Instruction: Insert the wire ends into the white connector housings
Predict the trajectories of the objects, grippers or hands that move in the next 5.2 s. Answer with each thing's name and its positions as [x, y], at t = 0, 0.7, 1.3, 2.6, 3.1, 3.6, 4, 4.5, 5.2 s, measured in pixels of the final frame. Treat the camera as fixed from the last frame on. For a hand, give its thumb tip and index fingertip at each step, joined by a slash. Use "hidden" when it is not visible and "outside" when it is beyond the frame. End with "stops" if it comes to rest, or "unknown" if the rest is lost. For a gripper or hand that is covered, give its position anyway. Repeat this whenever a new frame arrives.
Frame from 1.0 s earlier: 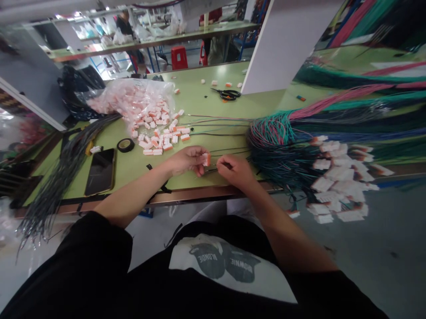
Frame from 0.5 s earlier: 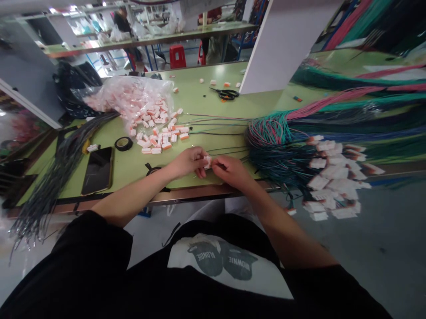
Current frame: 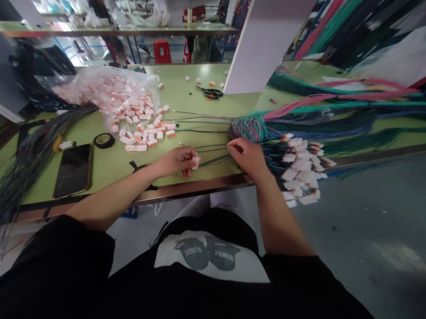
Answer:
white and orange connector housing: [196, 162] [202, 175] [196, 159] [195, 158] [195, 160] [195, 166] [195, 166] [194, 166] [200, 178]
thin dark wire: [213, 163] [216, 172] hidden hidden hidden hidden hidden hidden hidden
thin dark wire: [213, 150] [209, 151] [207, 153] [206, 161] [204, 163] [204, 168] [204, 169] [203, 168] [215, 171]
left hand: [200, 162]/[195, 163] [200, 177]/[202, 175] [200, 159]/[197, 159] [202, 157]/[196, 158] [203, 159]/[195, 159] [203, 167]/[195, 166] [202, 168]/[195, 165] [201, 168]/[194, 165] [200, 182]/[200, 179]
right hand: [225, 148]/[222, 149] [224, 152]/[223, 153] [207, 153]/[204, 155] [206, 161]/[205, 165] [202, 165]/[201, 168] [201, 168]/[200, 172] [199, 167]/[198, 172] [199, 168]/[197, 174] [223, 146]/[222, 150]

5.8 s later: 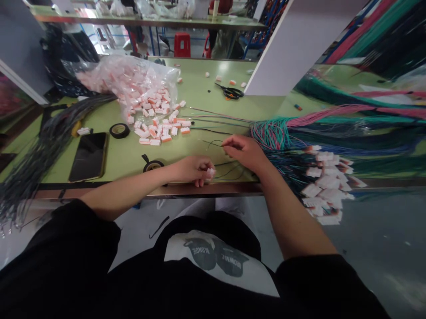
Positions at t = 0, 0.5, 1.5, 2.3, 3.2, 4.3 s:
white and orange connector housing: [210, 173] [206, 164] [207, 160] [206, 161] [206, 168] [204, 157]
thin dark wire: [220, 145] [216, 151] [219, 161] [216, 162] [222, 170] hidden
thin dark wire: hidden hidden [217, 132] [217, 132] [215, 128] [217, 154]
left hand: [215, 177]/[211, 174] [211, 164]/[214, 154] [212, 162]/[209, 159] [213, 163]/[208, 160] [214, 171]/[207, 168] [208, 159]/[205, 155]
right hand: [225, 148]/[220, 148] [215, 150]/[210, 150] [222, 162]/[220, 165] [212, 164]/[211, 168] [225, 133]/[223, 134] [218, 155]/[216, 158]

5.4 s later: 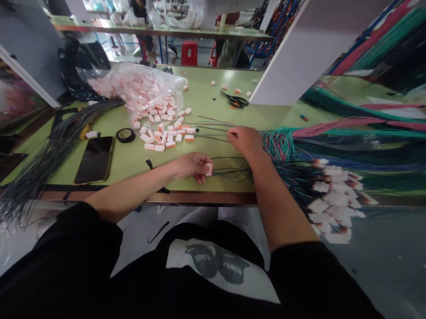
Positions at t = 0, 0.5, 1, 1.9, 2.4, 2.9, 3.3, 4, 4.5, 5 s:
thin green wire: [220, 129] [215, 125] [216, 127] [217, 130] [219, 158] [218, 162] [216, 163] [225, 167] [229, 167] [229, 167]
left hand: [218, 171]/[211, 169] [218, 171]/[212, 170] [218, 172]/[211, 171] [208, 164]/[208, 160] [211, 165]/[209, 161] [212, 165]/[209, 162] [214, 164]/[208, 163] [217, 167]/[209, 166] [218, 172]/[210, 171] [218, 170]/[210, 170]
right hand: [229, 136]/[226, 139] [227, 125]/[226, 125] unknown

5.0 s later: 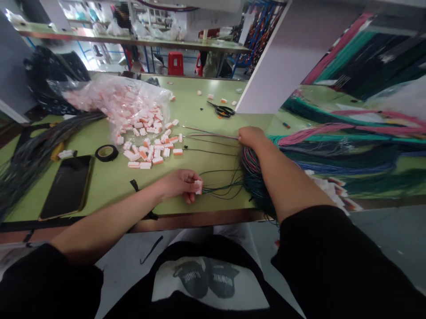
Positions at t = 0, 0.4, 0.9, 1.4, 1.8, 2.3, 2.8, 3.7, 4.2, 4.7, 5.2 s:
white and orange connector housing: [198, 187] [198, 186] [195, 175] [194, 175] [194, 175] [194, 176] [194, 176] [194, 176] [196, 179] stops
thin gray wire: [216, 134] [216, 133] [203, 154] [202, 171] [204, 171] [201, 173] [203, 174] [204, 173] [215, 182] stops
left hand: [207, 189]/[199, 187] [207, 188]/[199, 186] [198, 176]/[197, 172] [197, 176]/[197, 172] [198, 176]/[197, 173] [199, 174]/[197, 173] [198, 175]/[198, 175] [198, 176]/[199, 175] [202, 180]/[197, 178] [204, 182]/[198, 181] [205, 181]/[198, 181]
right hand: [241, 138]/[240, 137] [228, 129]/[225, 128] [207, 159]/[204, 159] [199, 169]/[197, 174] [206, 169]/[204, 173] [200, 171]/[200, 176] [204, 171]/[202, 175] [204, 171]/[202, 174] [243, 132]/[241, 131] unknown

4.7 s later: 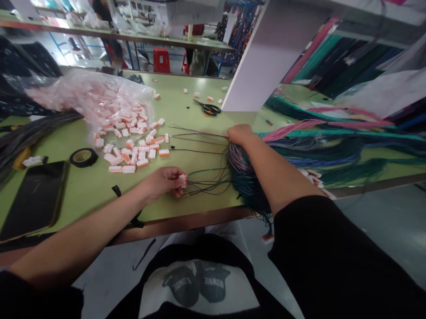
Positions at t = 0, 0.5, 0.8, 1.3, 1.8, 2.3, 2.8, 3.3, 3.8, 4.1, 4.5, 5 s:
thin gray wire: [200, 133] [202, 133] [202, 132] [187, 131] [183, 129] [184, 129] [192, 165] [196, 167] [194, 171] [193, 173] stops
left hand: [191, 183]/[185, 181] [192, 182]/[185, 181] [192, 181]/[186, 181] [193, 180]/[186, 180] [191, 177]/[186, 179] [185, 175]/[183, 172] [184, 176]/[184, 171] [183, 175]/[185, 172] stops

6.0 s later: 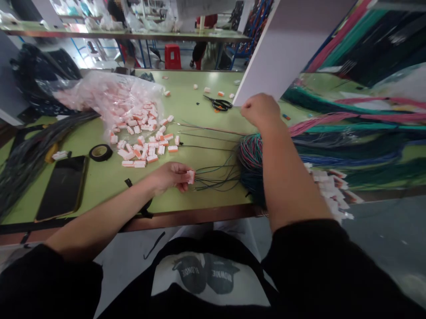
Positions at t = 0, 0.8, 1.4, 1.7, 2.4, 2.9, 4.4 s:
white and orange connector housing: [191, 177] [191, 175] [188, 170] [188, 169] [188, 171] [188, 171] [289, 152]
thin pink wire: [242, 108] [241, 114] [202, 145] [197, 156] [200, 164] [199, 166] hidden
left hand: [197, 178]/[193, 178] [198, 177]/[194, 177] [194, 171]/[192, 169] [190, 170]/[191, 168] [191, 170]/[191, 170] [191, 171]/[191, 170] [181, 154]/[180, 151]
right hand: [244, 112]/[245, 112] [239, 120]/[239, 116] [202, 148]/[200, 148] [197, 156]/[197, 159] [202, 164]/[201, 166] [200, 165]/[199, 168] [272, 157]/[275, 134]

